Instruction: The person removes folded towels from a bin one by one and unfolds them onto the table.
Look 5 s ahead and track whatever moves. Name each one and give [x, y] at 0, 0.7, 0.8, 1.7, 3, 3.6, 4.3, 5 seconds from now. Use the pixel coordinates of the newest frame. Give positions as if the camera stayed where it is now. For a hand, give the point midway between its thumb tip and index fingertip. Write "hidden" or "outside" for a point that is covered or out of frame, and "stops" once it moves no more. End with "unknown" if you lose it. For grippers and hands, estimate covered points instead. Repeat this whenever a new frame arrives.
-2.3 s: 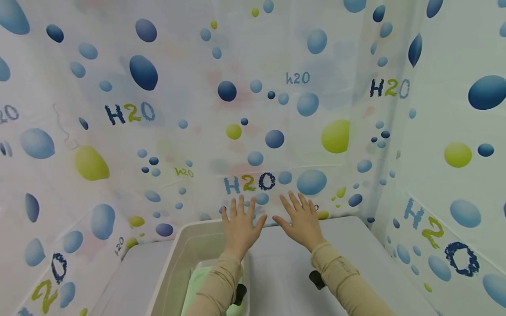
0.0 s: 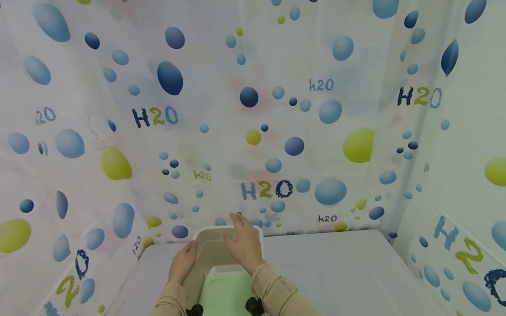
light green towel: [227, 298] [227, 298] [227, 298] [227, 298] [227, 298] [227, 298] [226, 287] [226, 287]
left hand: [188, 241] [185, 245] [185, 244] [185, 247] stops
right hand: [222, 222] [211, 236] [213, 239] [204, 260] [203, 281] [206, 284] [207, 292] [207, 290]

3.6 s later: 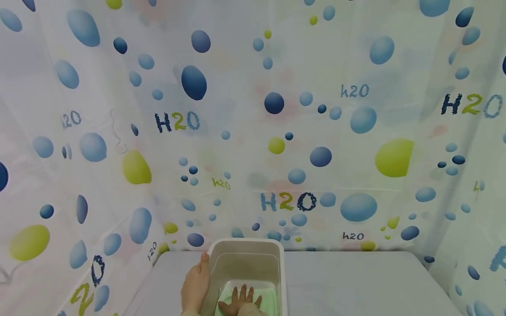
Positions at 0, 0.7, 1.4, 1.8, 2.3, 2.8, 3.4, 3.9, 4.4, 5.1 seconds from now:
light green towel: [247, 308] [245, 310] [246, 309] [246, 305] [243, 295] [244, 277] [250, 256] [257, 250] [266, 252] [276, 251]
left hand: [201, 261] [200, 262] [200, 262] [201, 261] [201, 263] [200, 254] [207, 247] [216, 246] [222, 234] [243, 228]
right hand: [221, 300] [222, 309] [221, 305] [218, 296] [219, 277] [222, 253] [233, 225] [246, 210] [267, 206] [284, 209]

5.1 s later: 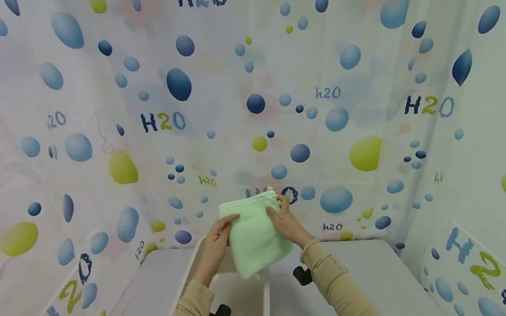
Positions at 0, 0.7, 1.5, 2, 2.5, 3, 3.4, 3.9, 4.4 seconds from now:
light green towel: [255, 233] [275, 238] [296, 240] [313, 243] [328, 247] [335, 255] [340, 265] [339, 282] [337, 290]
left hand: [228, 219] [251, 222] [276, 233] [289, 232] [302, 235] [307, 245] [312, 256] [318, 279] [310, 289]
right hand: [265, 201] [282, 208] [304, 224] [320, 230] [334, 233] [339, 242] [342, 252] [341, 269] [343, 279]

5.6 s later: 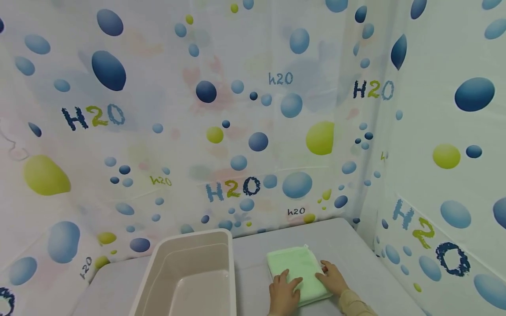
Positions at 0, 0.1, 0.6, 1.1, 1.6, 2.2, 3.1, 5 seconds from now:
left hand: [295, 286] [305, 293] [320, 308] [314, 284] [281, 270] [266, 274] [247, 286] [261, 288]
right hand: [312, 268] [313, 268] [316, 264] [317, 261] [308, 271] [308, 275] [321, 274] [318, 281]

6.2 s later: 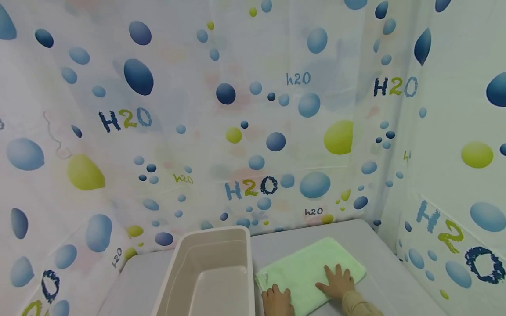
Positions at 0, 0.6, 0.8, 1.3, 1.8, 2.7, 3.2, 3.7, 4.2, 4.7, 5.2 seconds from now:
light green towel: [309, 276] [310, 273] [309, 274] [307, 273] [304, 274] [305, 271] [300, 272] [301, 273] [303, 274] [300, 273] [298, 272]
right hand: [315, 277] [305, 286] [306, 286] [305, 283] [305, 281] [298, 289] [301, 287] [304, 288] [299, 294] [301, 292] [283, 279]

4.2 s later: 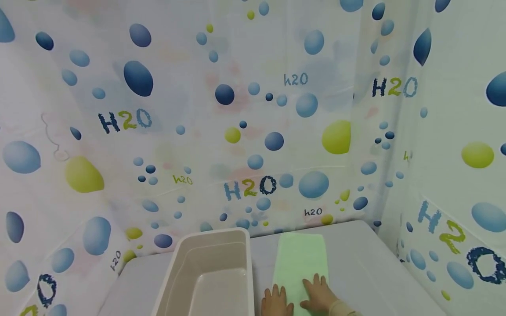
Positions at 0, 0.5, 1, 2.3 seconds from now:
left hand: [282, 300] [283, 315] [277, 304] [266, 306]
right hand: [296, 294] [298, 293] [280, 280] [283, 274]

